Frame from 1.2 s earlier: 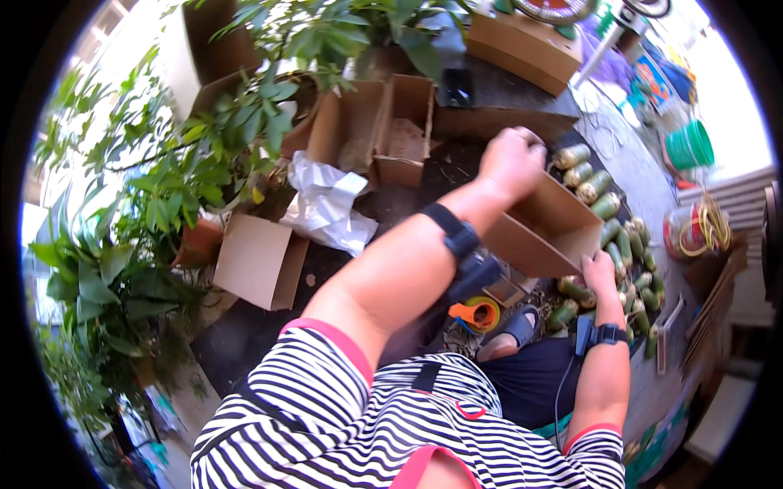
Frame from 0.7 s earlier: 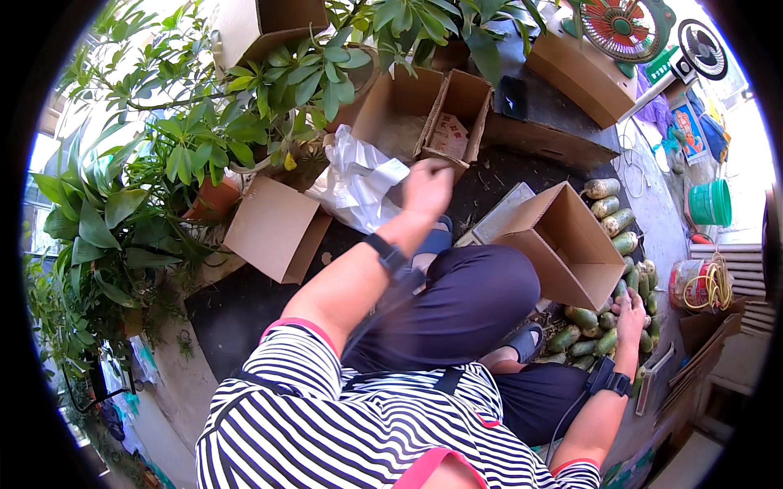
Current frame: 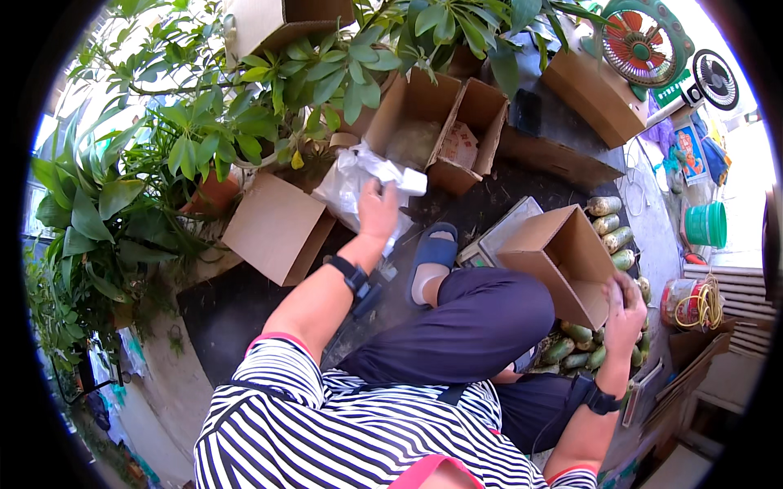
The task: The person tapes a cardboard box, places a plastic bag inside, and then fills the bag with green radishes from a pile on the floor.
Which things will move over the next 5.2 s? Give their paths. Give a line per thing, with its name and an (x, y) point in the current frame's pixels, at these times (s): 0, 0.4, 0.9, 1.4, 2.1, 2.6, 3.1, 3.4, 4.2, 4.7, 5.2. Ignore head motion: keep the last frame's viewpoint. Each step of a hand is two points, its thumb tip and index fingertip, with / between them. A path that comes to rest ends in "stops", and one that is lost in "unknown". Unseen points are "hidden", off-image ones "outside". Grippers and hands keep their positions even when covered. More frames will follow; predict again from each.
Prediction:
bundle of white plastic bags: (367, 189) (377, 204) (384, 224) (400, 192) (396, 149) (387, 130) stops
single white plastic bag: hidden hidden (449, 213) (511, 148) (519, 172) (482, 192) (429, 175) (421, 175) (534, 214) (630, 307) (570, 358)
left hand: (389, 183)/(383, 189) (442, 242)/(441, 234) (418, 217)/(409, 199) (361, 100)/(373, 105) (388, 159)/(387, 136) (468, 188)/(470, 185) (408, 150)/(420, 143) (398, 148)/(410, 141) (452, 172)/(425, 117) (629, 272)/(633, 261) (575, 310)/(573, 302)
right hand: (611, 282)/(611, 272) (428, 220)/(448, 216) (460, 188)/(462, 189) (566, 166)/(565, 164) (556, 168)/(546, 160) (509, 166)/(503, 166) (488, 187)/(476, 179) (473, 199)/(467, 169) (625, 204)/(605, 195) (671, 317)/(659, 293) (621, 340)/(640, 329)

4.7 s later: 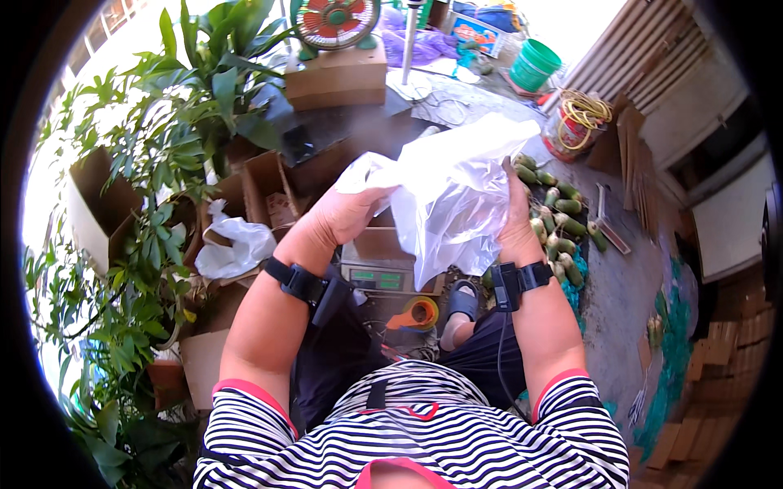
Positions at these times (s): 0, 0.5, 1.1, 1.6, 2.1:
single white plastic bag: (447, 193) (438, 276) (385, 287) (406, 286) (400, 278)
left hand: (393, 179)/(400, 166) (390, 244)/(390, 239) (373, 256)/(377, 234) (419, 295)/(412, 288) (337, 275)/(354, 268)
right hand: (505, 157)/(477, 155) (488, 218)/(496, 194) (412, 266)/(410, 262) (418, 262)/(407, 279) (462, 233)/(455, 246)

